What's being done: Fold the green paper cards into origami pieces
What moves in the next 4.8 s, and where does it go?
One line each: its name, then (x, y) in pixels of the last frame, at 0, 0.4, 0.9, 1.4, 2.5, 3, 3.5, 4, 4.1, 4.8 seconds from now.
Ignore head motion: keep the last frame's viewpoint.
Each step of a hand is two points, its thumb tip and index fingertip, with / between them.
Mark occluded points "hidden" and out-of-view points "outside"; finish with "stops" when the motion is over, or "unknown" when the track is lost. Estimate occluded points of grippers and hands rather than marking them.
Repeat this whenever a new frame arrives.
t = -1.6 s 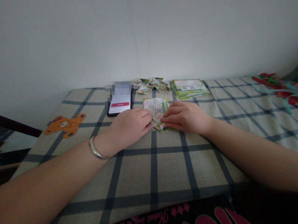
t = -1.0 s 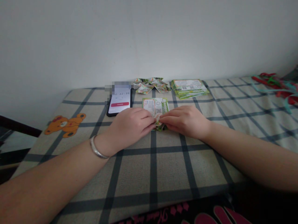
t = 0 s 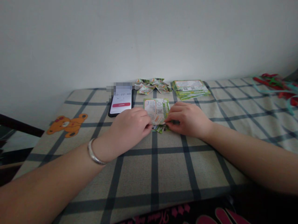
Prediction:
left hand: (151, 125)/(146, 127) (149, 123)/(145, 124) (150, 123)/(146, 125) (150, 124)/(146, 125) (155, 123)/(148, 127) (155, 122)/(149, 125) (155, 123)/(158, 120) (156, 123)/(159, 123) (157, 123)/(160, 123) (152, 122)/(154, 115)
right hand: (168, 122)/(168, 124) (168, 120)/(168, 123) (163, 124)/(157, 122) (161, 122)/(161, 124) (163, 119)/(171, 124) (165, 119)/(171, 122) (164, 120)/(170, 122) (166, 123)/(160, 125) (167, 125)/(161, 127) (168, 120)/(161, 114)

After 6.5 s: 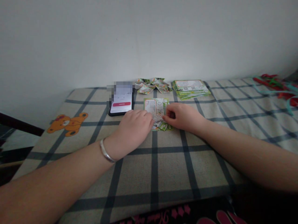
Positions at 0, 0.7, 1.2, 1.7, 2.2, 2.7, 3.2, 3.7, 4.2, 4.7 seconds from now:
left hand: (153, 120)/(147, 123) (154, 122)/(155, 121) (152, 124)/(154, 125) (151, 124)/(156, 123) (152, 122)/(156, 115) (154, 124)/(154, 126) (155, 123)/(152, 124) (154, 122)/(150, 125) (156, 119)/(150, 124) (156, 119)/(151, 119)
right hand: (164, 117)/(171, 119) (166, 117)/(163, 118) (168, 122)/(163, 124) (170, 123)/(166, 125) (170, 119)/(162, 112) (166, 126)/(162, 126) (164, 124)/(162, 125) (163, 121)/(164, 124) (164, 118)/(165, 119) (164, 117)/(166, 119)

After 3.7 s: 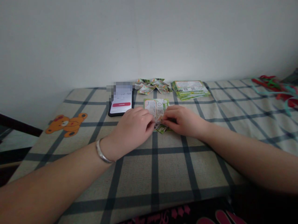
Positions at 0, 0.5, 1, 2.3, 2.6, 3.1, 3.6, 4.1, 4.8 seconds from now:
left hand: (154, 123)/(150, 126) (156, 120)/(150, 125) (156, 119)/(151, 120) (154, 125)/(159, 126) (153, 126)/(158, 127) (150, 129)/(156, 127) (147, 129)/(155, 131) (155, 128)/(152, 128) (154, 123)/(163, 115)
right hand: (163, 121)/(164, 124) (164, 119)/(164, 120) (164, 118)/(166, 120) (169, 123)/(162, 126) (172, 123)/(166, 126) (175, 123)/(170, 126) (177, 123)/(170, 125) (175, 120)/(170, 121) (172, 118)/(172, 121)

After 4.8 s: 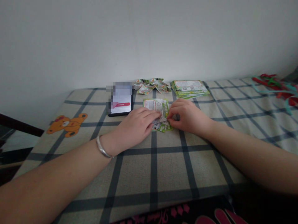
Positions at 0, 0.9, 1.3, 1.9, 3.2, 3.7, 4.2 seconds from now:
left hand: (152, 123)/(161, 115) (152, 124)/(159, 115) (156, 126)/(158, 118) (156, 121)/(154, 119) (158, 120)/(153, 122) (157, 120)/(152, 122) (157, 121)/(153, 120)
right hand: (170, 118)/(170, 121) (165, 124)/(165, 123) (165, 122)/(165, 123) (165, 121)/(164, 123) (164, 121)/(166, 123) (165, 121)/(167, 123) (164, 123)/(161, 125)

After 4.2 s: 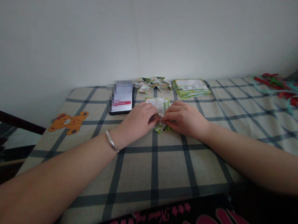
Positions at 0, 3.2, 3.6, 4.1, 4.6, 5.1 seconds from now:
left hand: (158, 119)/(155, 118) (149, 126)/(148, 125) (152, 124)/(148, 123) (154, 123)/(156, 114) (156, 118)/(154, 117) (156, 117)/(157, 117)
right hand: (165, 121)/(162, 123) (174, 121)/(168, 124) (167, 122)/(165, 119) (166, 123)/(164, 120) (166, 122)/(165, 122) (168, 118)/(168, 119)

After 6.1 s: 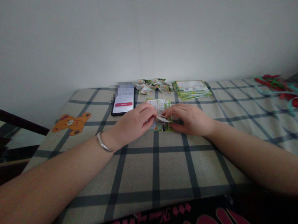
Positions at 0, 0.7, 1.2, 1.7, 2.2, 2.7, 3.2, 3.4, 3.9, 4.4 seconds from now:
left hand: (153, 118)/(157, 118) (154, 123)/(158, 119) (158, 126)/(155, 124) (157, 126)/(152, 127) (157, 122)/(151, 127) (156, 121)/(152, 123) (155, 121)/(152, 123) (155, 121)/(152, 123) (156, 122)/(158, 121) (156, 124)/(159, 124)
right hand: (172, 125)/(164, 118) (169, 127)/(165, 124) (169, 127)/(166, 127) (171, 124)/(170, 124) (168, 120)/(170, 122) (166, 119)/(172, 122) (166, 120)/(171, 121) (166, 121)/(172, 121) (166, 121)/(166, 122) (171, 122)/(166, 125)

